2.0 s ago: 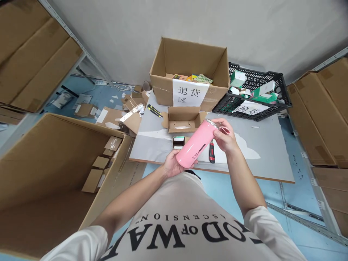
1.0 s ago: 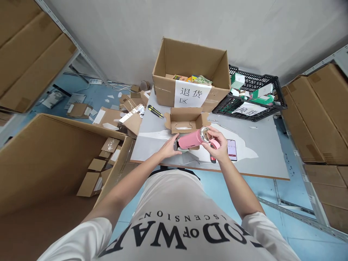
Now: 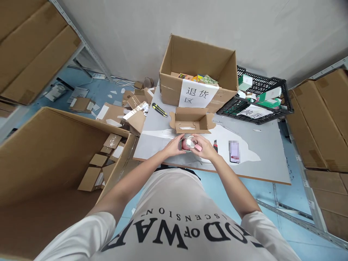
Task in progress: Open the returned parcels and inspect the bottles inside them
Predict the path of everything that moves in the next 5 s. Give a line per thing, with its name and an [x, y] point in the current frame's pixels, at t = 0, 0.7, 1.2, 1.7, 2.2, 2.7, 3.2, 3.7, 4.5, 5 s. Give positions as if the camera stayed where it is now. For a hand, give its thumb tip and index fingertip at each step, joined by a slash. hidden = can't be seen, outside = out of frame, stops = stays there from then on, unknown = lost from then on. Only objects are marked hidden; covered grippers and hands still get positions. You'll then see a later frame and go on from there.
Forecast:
green and white bottle box: [183, 145] [183, 145] [184, 145] [185, 145] [187, 146] [185, 145] [184, 145] [186, 146] [230, 127] [278, 70]
left hand: [186, 154]/[186, 134] [186, 153]/[186, 134] [186, 153]/[186, 135] [186, 153]/[187, 135] [186, 153]/[186, 136] [187, 153]/[184, 133] [187, 154]/[184, 133] [185, 156]/[183, 134] [186, 137]/[186, 129] [184, 137]/[186, 130]
right hand: [192, 150]/[191, 142] [187, 150]/[185, 145] [192, 149]/[189, 148] [189, 148]/[189, 148] [209, 145]/[202, 143] [185, 152]/[184, 141] [183, 153]/[183, 144] [187, 154]/[182, 143] [237, 132]/[234, 119] [287, 63]/[296, 60]

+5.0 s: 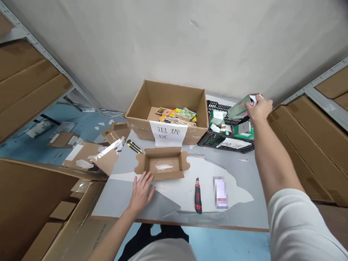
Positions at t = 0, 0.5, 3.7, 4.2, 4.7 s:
green and white bottle box: [242, 108] [226, 119] hidden hidden hidden
open cardboard mailer box: [164, 163] [164, 163] [79, 151] stops
left hand: [152, 187]/[155, 177] [150, 189]/[153, 177] [58, 165]/[59, 157] outside outside
right hand: [247, 103]/[254, 100] [222, 119]/[230, 116] unknown

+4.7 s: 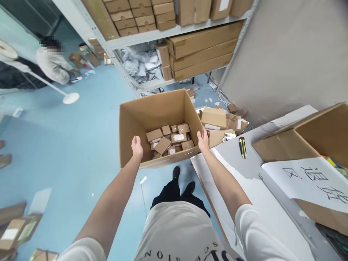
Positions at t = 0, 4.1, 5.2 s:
taped cardboard parcel with white label: hidden [191, 165] [268, 222]
left hand: [137, 136]/[137, 136] [169, 150]/[184, 146] unknown
right hand: [198, 132]/[202, 127] [199, 191]/[207, 182] outside/[281, 241]

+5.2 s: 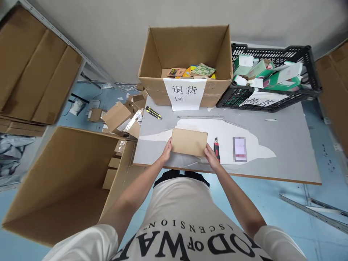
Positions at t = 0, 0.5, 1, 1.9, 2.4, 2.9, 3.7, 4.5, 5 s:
right hand: [205, 148]/[203, 141] [207, 150]/[207, 144] [201, 158]/[203, 149] [204, 150]/[202, 147] unknown

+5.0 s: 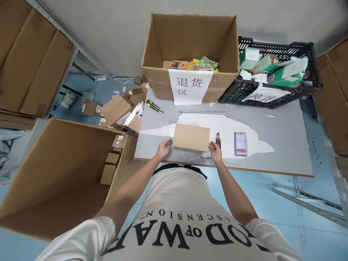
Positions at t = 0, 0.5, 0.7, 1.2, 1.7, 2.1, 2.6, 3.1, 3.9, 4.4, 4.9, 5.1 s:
left hand: [173, 144]/[172, 139] [176, 145]/[177, 140] [176, 141]/[176, 136] [177, 135]/[176, 133] [176, 135]/[174, 132] [175, 144]/[174, 136] [176, 142]/[177, 138] [178, 137]/[178, 132] [174, 138]/[174, 134] [178, 146]/[178, 142] [176, 133]/[176, 133] [177, 135]/[176, 131]
right hand: [208, 149]/[209, 142] [206, 149]/[204, 145] [209, 145]/[207, 142] [209, 136]/[207, 139] unknown

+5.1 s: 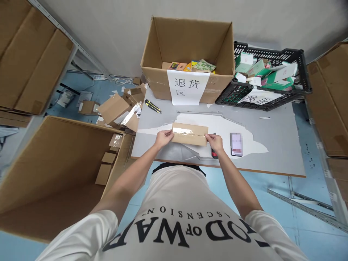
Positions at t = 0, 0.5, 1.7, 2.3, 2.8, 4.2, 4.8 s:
red and black utility knife: [214, 152] [214, 152] [202, 124] [179, 131] [180, 130] [228, 143] [218, 145]
left hand: [175, 134]/[173, 131] [175, 136]/[172, 131] [183, 150]/[185, 140] [182, 147]/[185, 139] [182, 146]/[185, 139] [182, 146]/[186, 138] [185, 145]/[182, 126]
right hand: [205, 135]/[205, 136] [206, 134]/[206, 135] [208, 131]/[205, 121] [190, 134]/[180, 129] [187, 134]/[179, 130] [239, 147]/[225, 141] [219, 146]/[219, 140]

